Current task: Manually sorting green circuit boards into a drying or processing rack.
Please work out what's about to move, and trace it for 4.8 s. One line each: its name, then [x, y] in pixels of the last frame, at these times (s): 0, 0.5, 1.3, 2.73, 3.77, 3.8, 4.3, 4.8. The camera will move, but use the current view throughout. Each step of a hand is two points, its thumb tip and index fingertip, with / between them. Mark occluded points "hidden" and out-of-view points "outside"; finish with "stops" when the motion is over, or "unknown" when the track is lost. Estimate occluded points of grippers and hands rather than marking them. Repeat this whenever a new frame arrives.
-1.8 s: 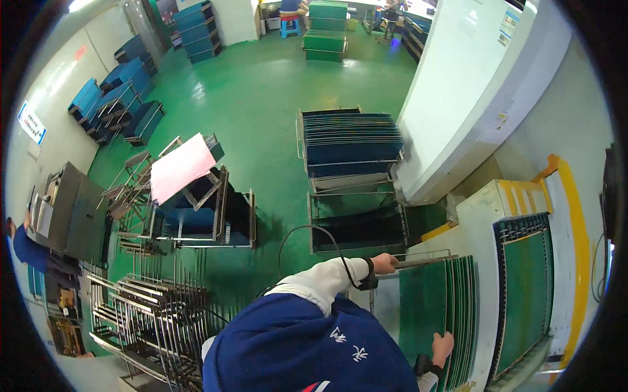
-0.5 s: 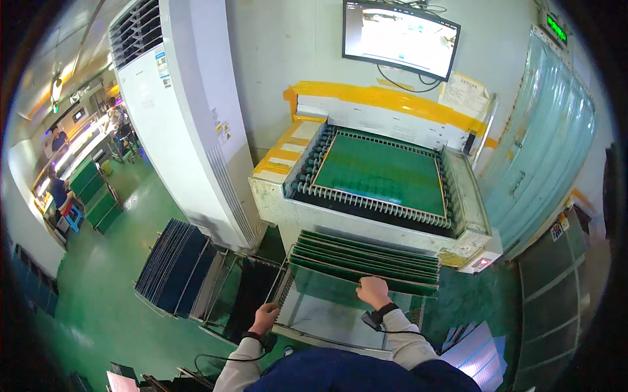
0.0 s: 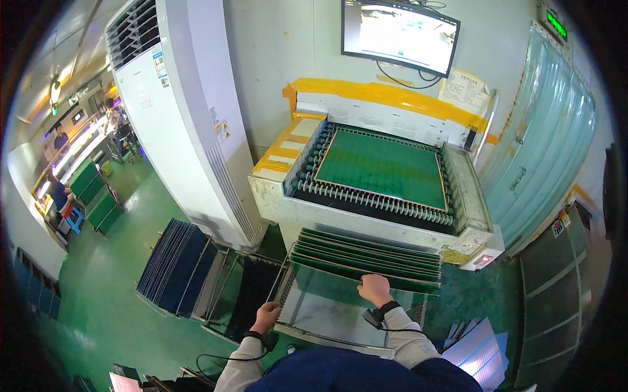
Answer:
right hand: [359, 288]/[365, 286] [359, 288]/[365, 286] [361, 288]/[365, 286] [360, 288]/[365, 286] [360, 288]/[366, 286] [360, 288]/[366, 285] [359, 287]/[364, 286] [374, 275]/[379, 267]

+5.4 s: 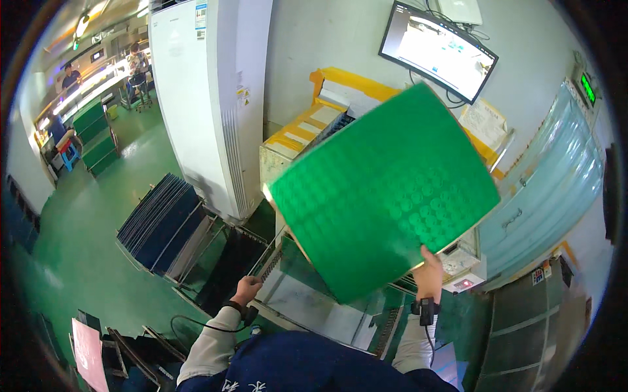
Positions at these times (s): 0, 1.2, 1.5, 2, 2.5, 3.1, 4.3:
green circuit board: [383, 191] [380, 189] [380, 188] [380, 185] [381, 182] [370, 169] [370, 169]
right hand: [415, 258]/[418, 248] [375, 227]/[372, 229] [375, 225]/[372, 227] [376, 223]/[371, 225] [375, 220]/[368, 222] [353, 242]/[349, 248] [344, 282]/[350, 276]

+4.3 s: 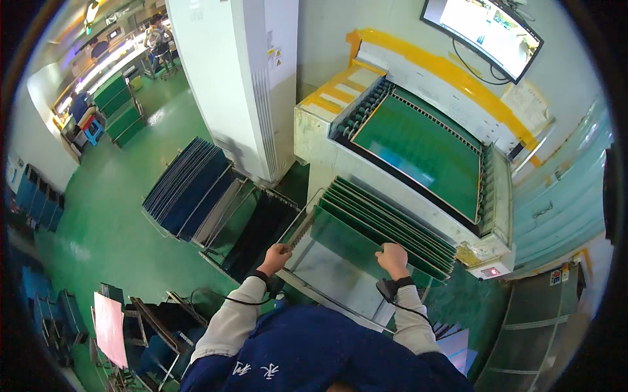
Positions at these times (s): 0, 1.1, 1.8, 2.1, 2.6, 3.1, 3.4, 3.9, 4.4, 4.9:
green circuit board: [363, 248] [363, 248] [363, 248] [363, 248] [363, 248] [363, 248] [364, 246] [369, 247] [411, 200] [417, 181]
right hand: [377, 256]/[383, 250] [378, 253]/[384, 252] [377, 255]/[383, 249] [377, 255]/[383, 249] [377, 255]/[383, 249] [377, 254]/[383, 249] [377, 254]/[382, 250] [383, 253]/[390, 246] [457, 238]/[457, 236] [430, 243]/[432, 233]

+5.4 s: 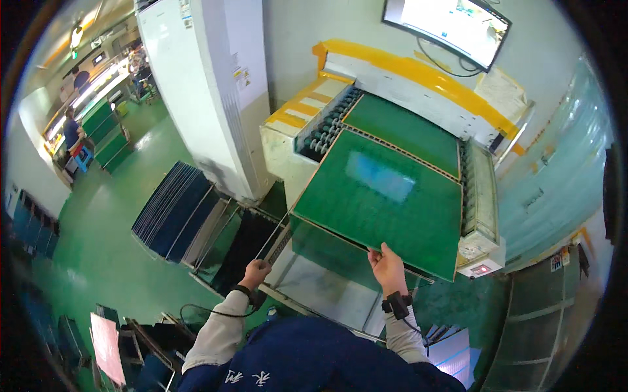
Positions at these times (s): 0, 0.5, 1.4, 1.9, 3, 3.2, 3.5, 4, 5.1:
green circuit board: [385, 199] [379, 201] [385, 193] [388, 190] [388, 177] stops
left hand: [270, 268]/[265, 269] [274, 269]/[270, 267] [274, 269]/[270, 268] [272, 271]/[270, 269] [275, 270]/[271, 268] [276, 270]/[271, 268] [276, 270]/[273, 267] [277, 271]/[273, 267] [282, 274]/[282, 265]
right hand: [387, 244]/[382, 243] [385, 239]/[378, 238] [390, 228]/[382, 230] [385, 227]/[382, 227] [383, 216]/[375, 216] [376, 222]/[370, 220] [359, 248]/[357, 242] [356, 254]/[354, 246] [364, 253]/[364, 242]

